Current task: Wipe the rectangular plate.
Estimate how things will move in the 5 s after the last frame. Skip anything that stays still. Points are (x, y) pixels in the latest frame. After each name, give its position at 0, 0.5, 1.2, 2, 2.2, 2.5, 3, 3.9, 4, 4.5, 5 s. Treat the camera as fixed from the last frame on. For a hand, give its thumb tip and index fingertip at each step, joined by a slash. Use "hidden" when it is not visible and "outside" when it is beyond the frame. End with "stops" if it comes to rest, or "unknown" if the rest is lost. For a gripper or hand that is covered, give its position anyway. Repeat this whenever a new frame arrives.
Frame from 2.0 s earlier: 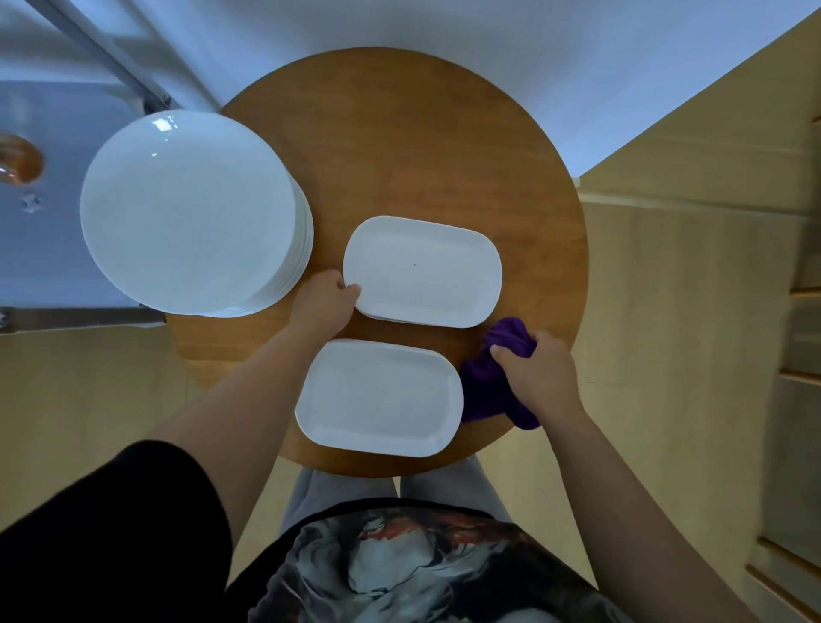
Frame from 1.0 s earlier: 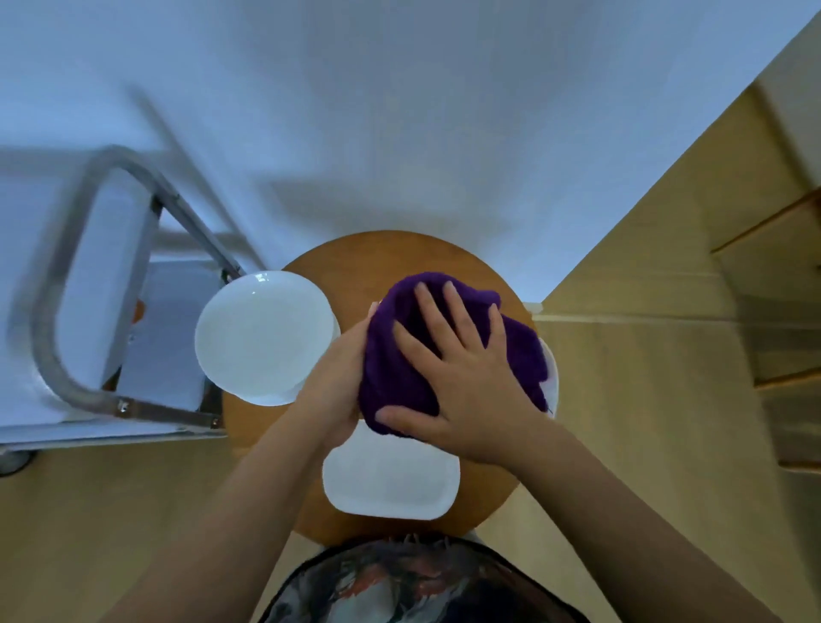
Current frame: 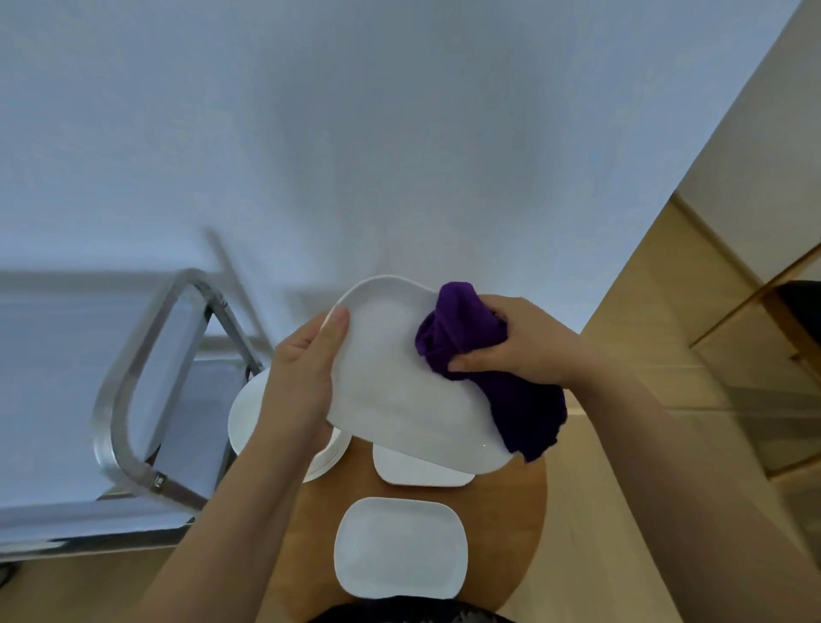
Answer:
purple cloth: (494, 366) (495, 368) (498, 321) (512, 275) (458, 249) (441, 340) (524, 428) (536, 448) (566, 467) (570, 414) (483, 362)
white rectangular plate: (421, 375) (422, 323) (437, 351) (439, 320) (450, 316) (419, 290) (387, 271) (451, 339) (462, 355) (416, 350) (441, 408)
left hand: (345, 306)/(376, 306) (322, 273)/(337, 258) (408, 279)/(423, 307) (396, 267)/(421, 276) (398, 244)/(429, 259) (362, 254)/(402, 270) (325, 243)/(350, 251) (392, 288)/(408, 300) (404, 335)/(392, 279) (386, 341)/(377, 293) (426, 373)/(446, 339)
right hand: (442, 362)/(444, 326) (481, 327)/(495, 311) (459, 281)/(477, 265) (497, 275)/(528, 209) (430, 274)/(434, 206) (379, 378)/(379, 325) (508, 421)/(531, 431) (511, 383)/(507, 367) (524, 402)/(506, 401) (597, 358)/(573, 353) (461, 283)/(457, 266)

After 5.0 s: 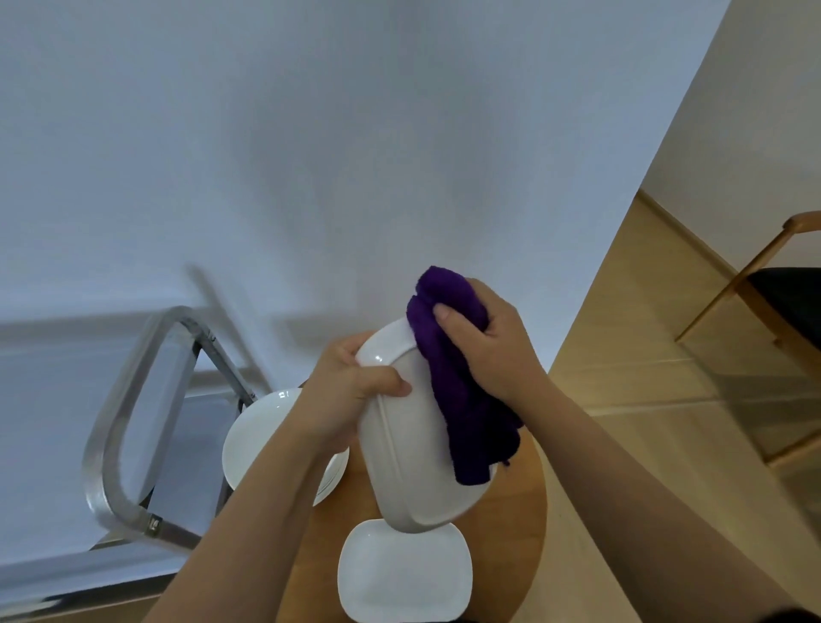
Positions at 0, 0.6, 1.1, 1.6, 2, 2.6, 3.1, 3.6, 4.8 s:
purple cloth: (459, 375) (468, 436) (487, 388) (421, 374) (488, 399) (532, 464) (523, 547) (481, 565) (452, 487)
white rectangular plate: (423, 424) (426, 352) (446, 371) (415, 336) (415, 372) (449, 428) (424, 507) (411, 567) (407, 571)
left hand: (407, 391)/(423, 356) (416, 316)/(408, 308) (389, 311)/(435, 326) (347, 309)/(399, 321) (345, 337)/(390, 334) (410, 470)/(446, 463) (357, 502)/(362, 480) (350, 548)/(352, 534) (377, 471)/(370, 477)
right hand: (433, 302)/(427, 287) (498, 355)/(495, 361) (487, 313)/(492, 303) (388, 380)/(413, 337) (489, 347)/(492, 337) (507, 407)/(499, 418) (490, 522)/(502, 493) (469, 539)/(483, 513) (438, 473)/(453, 454)

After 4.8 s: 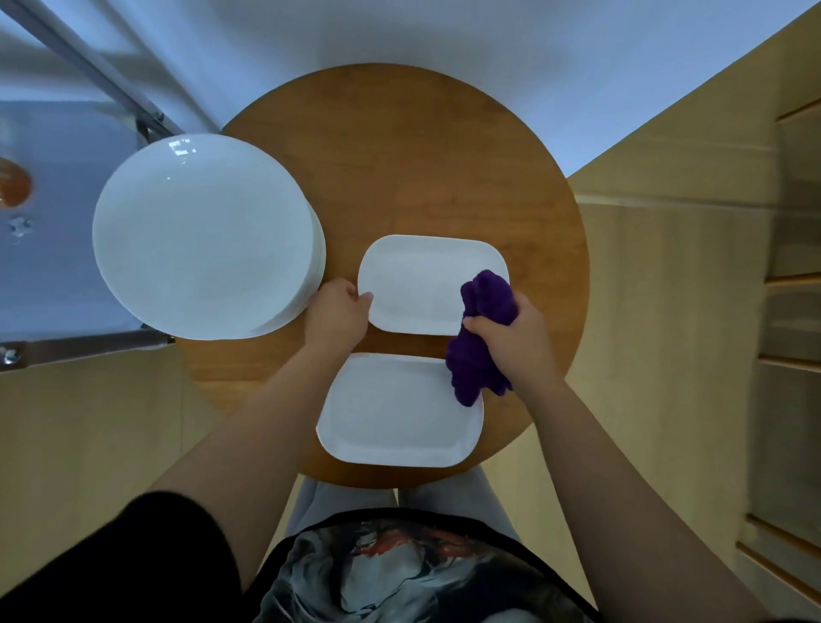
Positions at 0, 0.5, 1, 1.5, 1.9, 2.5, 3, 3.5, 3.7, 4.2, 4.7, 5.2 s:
purple cloth: (478, 338) (476, 334) (476, 336) (487, 341) (558, 333) (699, 302) (529, 380) (592, 526) (616, 428) (597, 618) hidden hidden
white rectangular plate: (431, 285) (434, 279) (437, 281) (436, 282) (438, 294) (599, 412) hidden hidden hidden hidden hidden hidden
left hand: (367, 287)/(356, 290) (353, 292)/(351, 286) (366, 288)/(356, 294) (362, 277)/(365, 279) (353, 242)/(372, 243) (346, 236)/(417, 229) unknown
right hand: (462, 317)/(488, 290) (465, 303)/(490, 284) (463, 307)/(486, 289) (480, 309)/(505, 291) (588, 290)/(598, 283) (656, 281)/(764, 199) unknown

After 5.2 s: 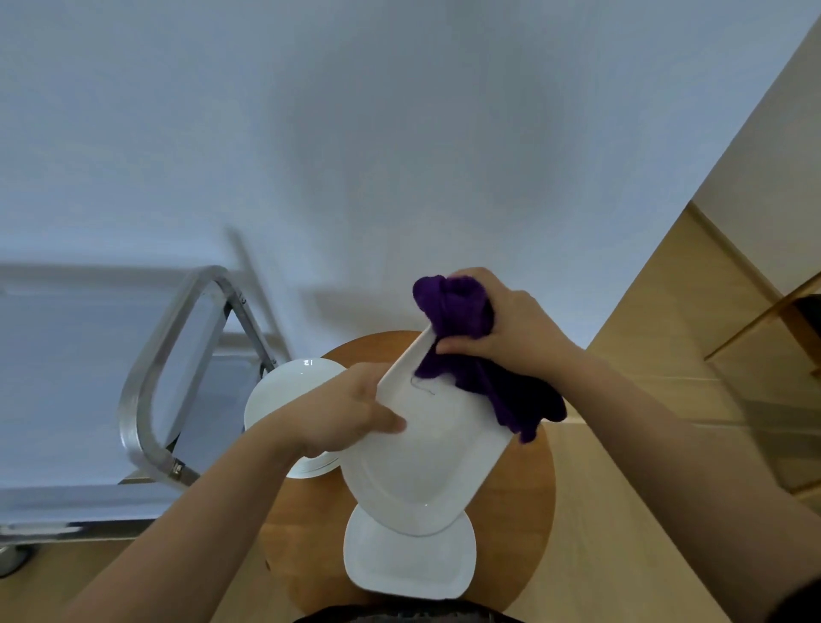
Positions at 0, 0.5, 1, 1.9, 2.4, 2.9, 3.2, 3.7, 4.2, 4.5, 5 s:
purple cloth: (481, 357) (489, 369) (451, 411) (514, 410) (537, 477) (479, 347) (476, 359) (522, 358) (552, 345) (531, 328) (496, 369)
white rectangular plate: (430, 424) (432, 372) (421, 330) (442, 333) (442, 359) (441, 381) (433, 381) (427, 315) (463, 335) (459, 338) (434, 298)
left hand: (411, 420)/(431, 390) (409, 375)/(417, 349) (387, 334)/(387, 324) (386, 313)/(407, 302) (396, 357)/(400, 321) (433, 355)/(445, 324) (423, 352)/(439, 323) (384, 303)/(386, 274) (383, 259)/(433, 282) (427, 311)/(461, 319) (401, 293)/(427, 295)
right hand: (429, 342)/(442, 278) (478, 308)/(502, 299) (451, 355)/(473, 348) (478, 375)/(480, 355) (480, 417)/(469, 409) (450, 330)/(453, 259) (431, 332)/(439, 283) (500, 320)/(503, 293) (544, 281)/(533, 288) (518, 275)/(527, 270) (480, 346)/(491, 322)

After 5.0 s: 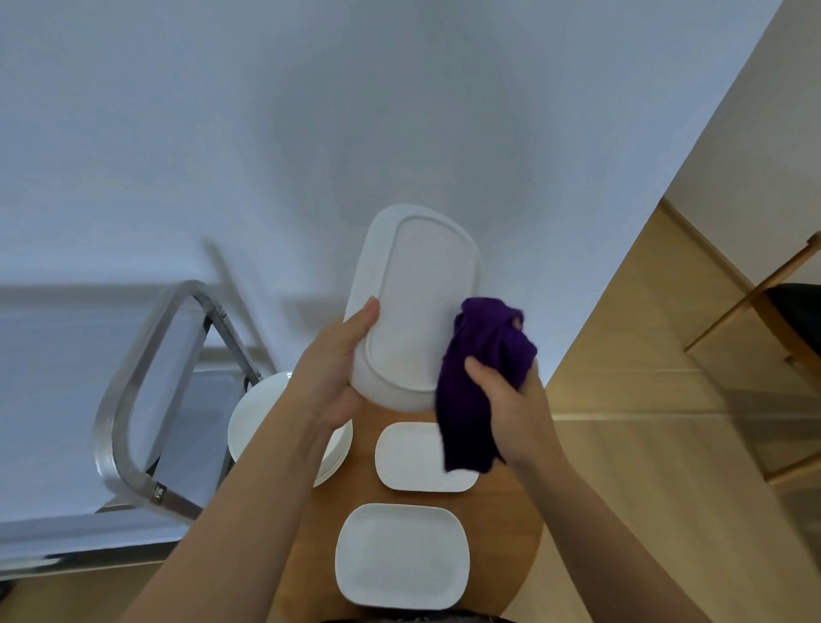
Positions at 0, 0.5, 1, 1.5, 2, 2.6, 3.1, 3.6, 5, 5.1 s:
purple cloth: (477, 375) (427, 336) (473, 463) (527, 457) (504, 557) (476, 531) (469, 477) (467, 464) (411, 332) (402, 331)
white rectangular plate: (413, 307) (402, 291) (369, 304) (431, 416) (414, 533) (405, 556) stops
white rectangular plate: (422, 457) (422, 457) (422, 457) (422, 457) (422, 457) (422, 457) (422, 457) (404, 373) (409, 330) (406, 328)
left hand: (378, 304)/(407, 303) (398, 284)/(410, 298) (347, 301)/(364, 300) (399, 483)/(417, 430) (352, 531)/(357, 534) (337, 554)/(332, 567) (372, 472)/(371, 470) (382, 443)/(385, 458) (340, 316)/(376, 308) (329, 311)/(375, 311)
right hand: (460, 353)/(471, 328) (395, 355)/(397, 341) (464, 414)/(463, 412) (489, 410)/(490, 401) (473, 529)/(477, 511) (463, 551)/(471, 543) (466, 459)/(475, 456) (465, 447)/(474, 448) (352, 337)/(349, 294) (350, 352)/(337, 310)

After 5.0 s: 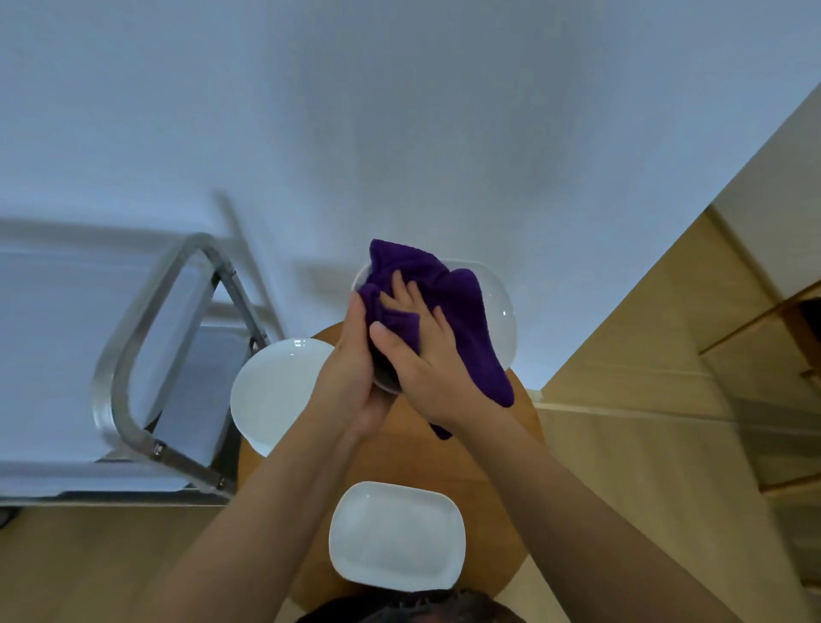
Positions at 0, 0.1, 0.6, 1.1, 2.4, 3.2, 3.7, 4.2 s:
purple cloth: (439, 321) (428, 319) (467, 357) (409, 375) (507, 348) (438, 404) (500, 405) (561, 405)
white rectangular plate: (439, 321) (436, 319) (410, 314) (368, 295) (435, 379) (424, 283) (443, 346) (433, 363)
left hand: (360, 295)/(400, 289) (348, 288)/(398, 291) (315, 248)/(360, 271) (334, 302)/(348, 303) (424, 348)/(440, 345) (389, 279)/(395, 280) (388, 275)/(406, 184) (372, 274)/(385, 311)
right hand: (372, 321)/(372, 272) (368, 338)/(358, 288) (461, 394)/(447, 360) (397, 379)/(393, 374) (474, 268)/(490, 267) (461, 332)/(469, 333) unknown

